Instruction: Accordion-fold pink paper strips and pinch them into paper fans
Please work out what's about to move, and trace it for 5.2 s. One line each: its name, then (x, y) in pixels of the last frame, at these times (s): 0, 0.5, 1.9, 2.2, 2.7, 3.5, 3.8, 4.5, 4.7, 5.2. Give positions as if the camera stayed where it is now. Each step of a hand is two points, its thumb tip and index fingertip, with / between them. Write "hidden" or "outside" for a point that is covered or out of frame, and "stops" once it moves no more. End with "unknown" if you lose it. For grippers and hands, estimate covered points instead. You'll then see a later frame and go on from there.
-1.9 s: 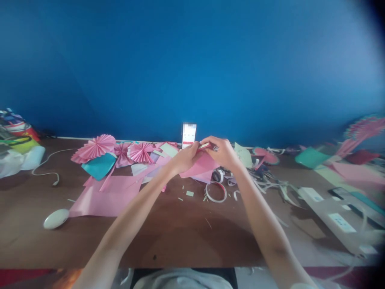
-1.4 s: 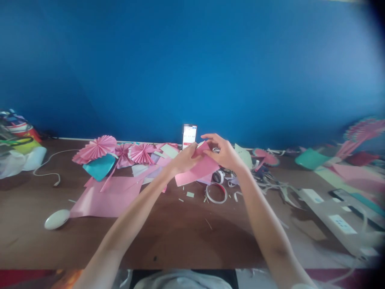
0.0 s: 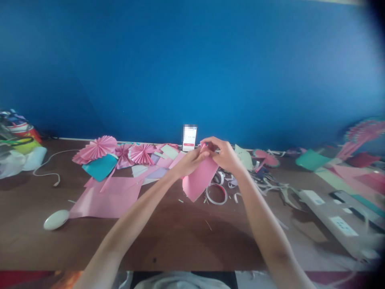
small pink paper sheet: (200, 176) (200, 175) (200, 173) (199, 173) (199, 176) (204, 175) (204, 175) (205, 171) (206, 169) (209, 166)
left hand: (210, 152)/(210, 158) (207, 148)/(212, 147) (205, 151)/(202, 160) (204, 150)/(199, 161) (204, 151)/(201, 161) (204, 158)/(202, 163) (205, 158)/(206, 161) (201, 164)/(206, 163) (201, 164)/(204, 165) (202, 165)/(202, 169)
right hand: (206, 149)/(201, 145) (205, 147)/(201, 142) (205, 147)/(204, 150) (205, 147)/(204, 150) (204, 147)/(203, 150) (207, 148)/(208, 151) (208, 147)/(208, 149) (208, 145)/(209, 148) (209, 144)/(210, 148) (213, 141)/(215, 144)

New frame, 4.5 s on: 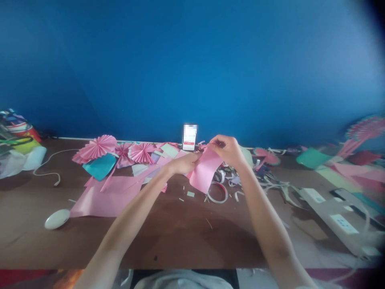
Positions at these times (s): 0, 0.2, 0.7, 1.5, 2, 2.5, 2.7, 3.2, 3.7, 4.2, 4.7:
small pink paper sheet: (205, 169) (207, 168) (209, 165) (209, 162) (212, 162) (212, 163) (209, 165) (202, 167) (194, 171) (194, 177) (193, 182)
left hand: (202, 162)/(206, 162) (202, 162)/(205, 164) (203, 163)/(202, 168) (198, 169)/(209, 162) (196, 172)/(210, 166) (198, 176)/(202, 174) (203, 169)/(199, 170) (192, 166)/(201, 155) (203, 156)/(202, 162) (202, 162)/(198, 169) (203, 164)/(200, 169)
right hand: (208, 144)/(209, 147) (210, 143)/(210, 146) (214, 140)/(215, 143) (215, 139)/(216, 143) (217, 137)/(218, 140) (217, 137)/(218, 141) (214, 139)/(215, 142) (213, 148)/(209, 146) (206, 154)/(201, 153) (205, 157)/(200, 159) (203, 159)/(198, 162)

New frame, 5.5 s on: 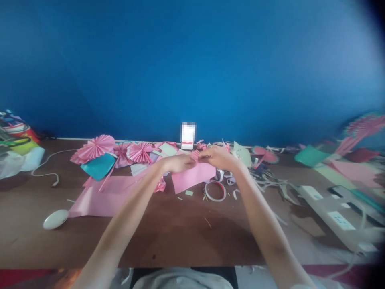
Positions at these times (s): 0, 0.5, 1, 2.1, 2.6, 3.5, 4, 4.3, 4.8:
small pink paper sheet: (194, 175) (194, 172) (195, 167) (195, 170) (194, 169) (197, 165) stops
left hand: (198, 164)/(192, 170) (197, 162)/(195, 168) (190, 161)/(184, 165) (186, 168)/(193, 166) (186, 164)/(192, 160) (191, 161)/(197, 155) (195, 153)/(197, 154) (195, 154)/(197, 154) (187, 164)/(199, 155)
right hand: (201, 159)/(198, 163) (200, 159)/(199, 163) (206, 155)/(201, 157) (203, 159)/(199, 160) (204, 155)/(201, 157) (204, 150)/(201, 150) (205, 144)/(202, 147) stops

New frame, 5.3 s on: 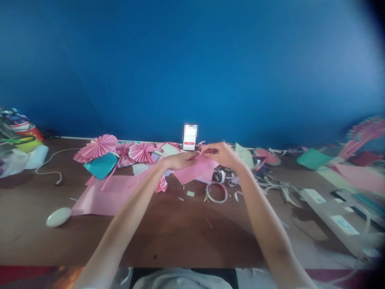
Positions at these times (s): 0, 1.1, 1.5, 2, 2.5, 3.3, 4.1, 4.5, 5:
left hand: (195, 162)/(200, 154) (198, 155)/(201, 151) (200, 151)/(202, 155) (202, 153)/(203, 155) (202, 151)/(203, 157) (205, 152)/(201, 159) (204, 158)/(204, 162) stops
right hand: (205, 154)/(200, 155) (210, 151)/(201, 151) (212, 149)/(201, 150) (205, 149)/(202, 147) (205, 150)/(201, 148) (207, 149)/(206, 151) (206, 156)/(203, 157) (207, 158)/(203, 159) (209, 155)/(205, 156)

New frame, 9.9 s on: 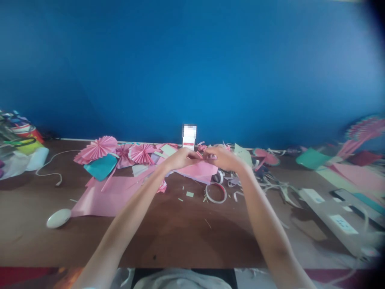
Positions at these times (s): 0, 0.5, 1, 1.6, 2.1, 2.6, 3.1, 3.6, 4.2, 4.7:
left hand: (202, 163)/(203, 164) (202, 164)/(203, 159) (202, 162)/(198, 167) (200, 165)/(197, 166) (199, 163)/(195, 164) (195, 163)/(198, 163) (198, 163)/(196, 163) (199, 163)/(196, 162) (195, 164)/(195, 165) (196, 164)/(198, 161)
right hand: (209, 159)/(206, 162) (208, 159)/(203, 160) (206, 159)/(203, 161) (204, 161)/(203, 161) (207, 157)/(205, 161) (209, 156)/(205, 159) (203, 160)/(201, 159) (205, 159)/(204, 161) (202, 161)/(200, 162) (201, 162)/(199, 164)

